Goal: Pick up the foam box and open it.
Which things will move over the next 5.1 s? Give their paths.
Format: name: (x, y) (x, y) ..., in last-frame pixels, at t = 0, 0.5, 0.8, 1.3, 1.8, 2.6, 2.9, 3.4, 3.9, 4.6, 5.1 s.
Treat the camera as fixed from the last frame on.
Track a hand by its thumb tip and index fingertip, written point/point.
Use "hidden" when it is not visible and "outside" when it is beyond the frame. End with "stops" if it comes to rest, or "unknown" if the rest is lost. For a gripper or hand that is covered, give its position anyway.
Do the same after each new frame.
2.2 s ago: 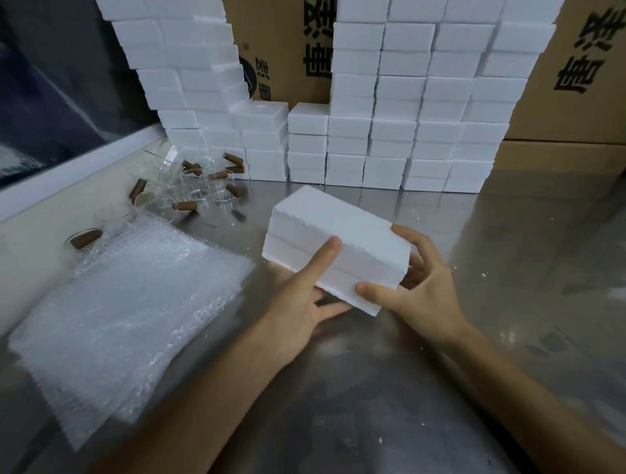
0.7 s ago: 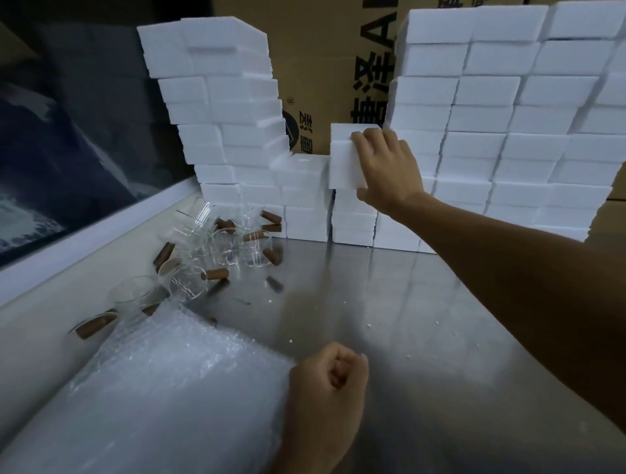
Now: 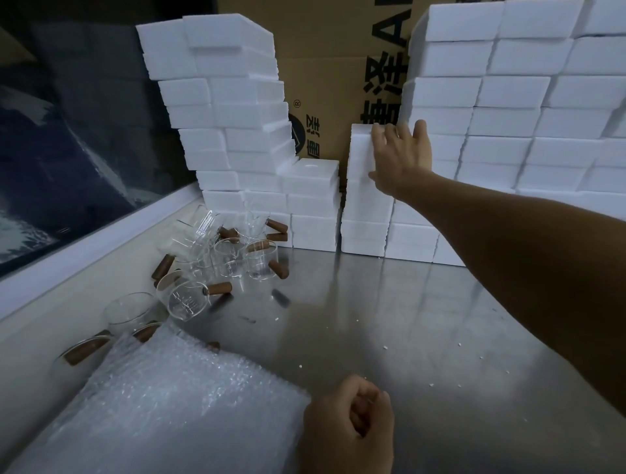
white foam box lid: (311, 179) (311, 179) (311, 179) (303, 179) (303, 165) (430, 326) (447, 392) (486, 421) (467, 418) (423, 412) (427, 421)
white foam box base: (313, 204) (313, 204) (313, 204) (302, 198) (302, 191) (414, 367) (435, 437) outside stops
left hand: (393, 408)/(385, 389) (398, 409)/(393, 401) (393, 405)/(379, 381) (391, 404)/(375, 373) (391, 403)/(380, 415) (378, 388)/(334, 352) (373, 395)/(360, 371) (406, 427)/(392, 389) (377, 382)/(370, 431) (337, 377)/(336, 412) (342, 380)/(339, 353)
right hand: (372, 172)/(383, 122) (322, 190)/(331, 166) (309, 222)/(311, 171) (316, 203)/(309, 160) (321, 207)/(317, 159) (491, 413)/(518, 328) (510, 448)/(538, 374) (595, 430)/(540, 379) (538, 427)/(508, 384) (464, 383)/(472, 360) (465, 385)/(466, 368)

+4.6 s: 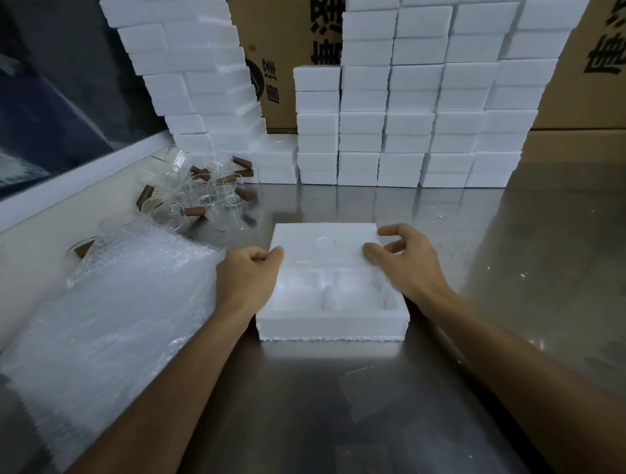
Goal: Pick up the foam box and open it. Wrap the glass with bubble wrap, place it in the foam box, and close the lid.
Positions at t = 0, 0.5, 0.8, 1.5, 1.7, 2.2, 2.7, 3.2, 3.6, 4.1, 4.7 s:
white foam box lid: (325, 244) (324, 246) (311, 250) stops
glass cup with wooden handle: (229, 193) (229, 193) (229, 193) (232, 191) (229, 192) (236, 184) (295, 208) (311, 241) (315, 268) (334, 256) (348, 245)
bubble wrap sheet: (117, 318) (117, 318) (117, 318) (117, 318) (117, 318) (117, 318) (117, 318) (117, 318) (117, 318) (132, 321) (142, 228)
left hand: (278, 246)/(279, 268) (282, 247)/(282, 234) (296, 249)/(284, 237) (299, 249)/(287, 238) (291, 249)/(289, 243) (294, 250)/(286, 236) (297, 241)/(252, 192) (311, 272)/(294, 210) (302, 294)/(295, 224) (210, 266)/(191, 282) (209, 244)/(222, 249)
right hand: (368, 242)/(378, 231) (370, 244)/(374, 236) (356, 244)/(353, 228) (240, 199)/(240, 192) (240, 201)/(237, 203) (261, 189)/(247, 196) (335, 223)/(319, 229) (359, 238)/(349, 237) (303, 292)/(312, 239) (329, 281)/(333, 235) (337, 270)/(353, 230)

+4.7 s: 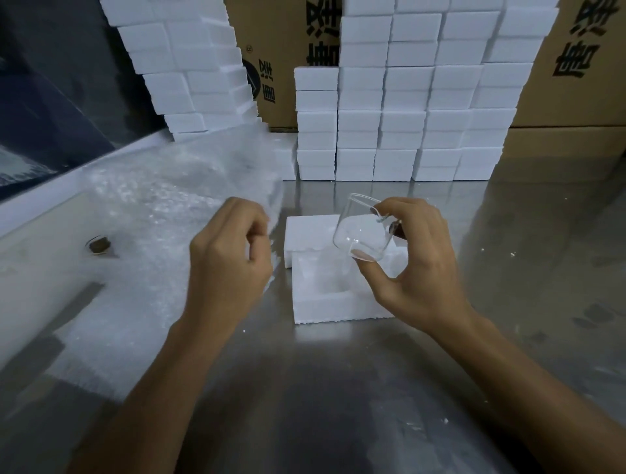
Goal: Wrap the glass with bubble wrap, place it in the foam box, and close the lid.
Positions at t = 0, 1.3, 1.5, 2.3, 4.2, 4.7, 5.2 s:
glass cup with wooden handle: (364, 229) (376, 217) (379, 210) (359, 244) (329, 261) (322, 269) (297, 253)
bubble wrap sheet: (181, 215) (193, 280) (202, 261) (321, 241) (349, 284) (356, 293) (330, 263)
left hand: (240, 229)/(256, 233) (234, 258)/(253, 229) (253, 248)/(262, 194) (319, 269)/(317, 189) (317, 261)/(317, 244) (333, 275)/(325, 262) (306, 239)/(309, 233)
right hand: (360, 250)/(374, 212) (371, 224)/(371, 241) (381, 210)/(368, 225) (367, 222)/(341, 224) unknown

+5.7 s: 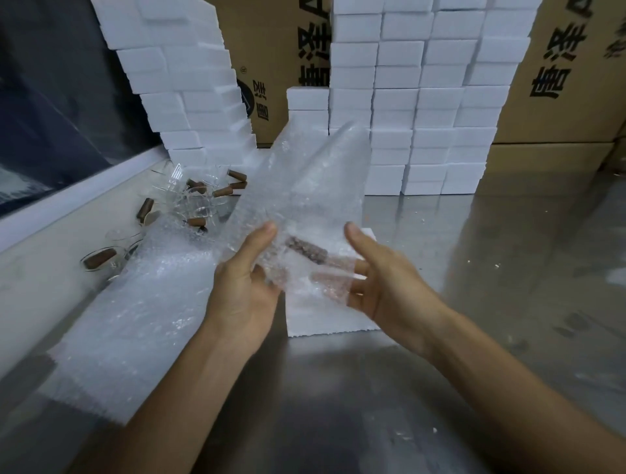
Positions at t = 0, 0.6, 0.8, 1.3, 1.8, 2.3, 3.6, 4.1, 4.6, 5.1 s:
glass cup with wooden handle: (279, 244) (308, 259) (305, 267) (296, 269) (296, 273) (313, 269) (350, 281) (320, 270) (312, 277) (310, 279)
bubble wrap sheet: (303, 215) (337, 226) (331, 233) (317, 238) (306, 244) (313, 263) (355, 284) (325, 265) (317, 269) (312, 276)
left hand: (280, 227)/(282, 217) (306, 231)/(312, 229) (300, 234)/(309, 226) (263, 224)/(272, 230) (261, 228)/(278, 227) (272, 227)/(292, 226) (376, 287)/(363, 332) (323, 242)/(316, 241) (304, 259)/(304, 271) (307, 238)/(308, 262)
right hand: (342, 229)/(324, 240) (344, 242)/(338, 247) (337, 248)/(331, 254) (326, 255)/(336, 277) (327, 263)/(337, 214) (350, 235)/(356, 283) (390, 227)/(400, 268) (352, 230)/(346, 258) (334, 259)/(331, 247) (318, 280)/(303, 274)

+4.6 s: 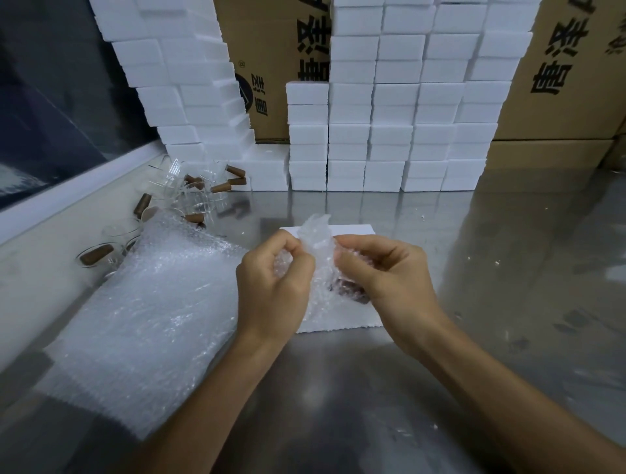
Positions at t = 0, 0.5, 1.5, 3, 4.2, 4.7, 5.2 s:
glass cup with wooden handle: (313, 274) (311, 275) (320, 277) (315, 264) (340, 261) (346, 265) (329, 253)
bubble wrap sheet: (318, 266) (312, 272) (325, 277) (322, 263) (343, 259) (353, 264) (335, 252)
left hand: (305, 255)/(305, 268) (308, 234)/(309, 258) (304, 226)/(323, 246) (300, 229)/(335, 246) (329, 270)/(331, 240) (343, 296)/(334, 230) (319, 279)/(310, 219)
right hand: (334, 255)/(331, 244) (319, 277)/(304, 270) (298, 288)/(323, 270) (330, 273)/(328, 250) (355, 236)/(328, 234) (381, 219)/(344, 245) (354, 243)/(351, 240)

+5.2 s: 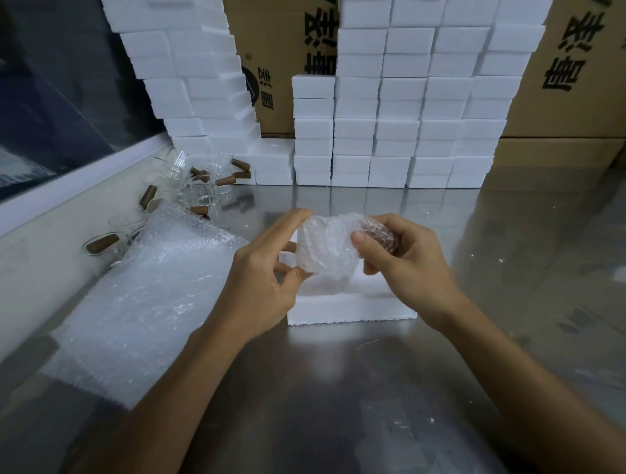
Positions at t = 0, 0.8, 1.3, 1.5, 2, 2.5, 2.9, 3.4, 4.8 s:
white foam box lid: (333, 238) (333, 238) (333, 238) (333, 238) (333, 238) (333, 238) (333, 238) (333, 238) (343, 252)
glass cup with wooden handle: (330, 245) (330, 253) (323, 267) (326, 273) (316, 267) (316, 267) (316, 267) (319, 267) hidden
bubble wrap sheet: (336, 244) (335, 252) (330, 266) (333, 272) (325, 267) (325, 266) (325, 266) (329, 268) hidden
left hand: (320, 272)/(312, 211) (315, 277)/(317, 224) (334, 289)/(307, 259) (338, 290)/(316, 238) (318, 277)/(297, 232) (318, 279)/(296, 237) (317, 279)/(297, 237) (304, 247)/(291, 229) (304, 249)/(294, 244)
right hand: (355, 235)/(353, 233) (356, 254)/(354, 227) (353, 271)/(351, 246) (364, 264)/(360, 263) (358, 268)/(357, 253) (365, 268)/(363, 263) (367, 272)/(365, 265) (387, 241)/(384, 223) (399, 243)/(394, 241)

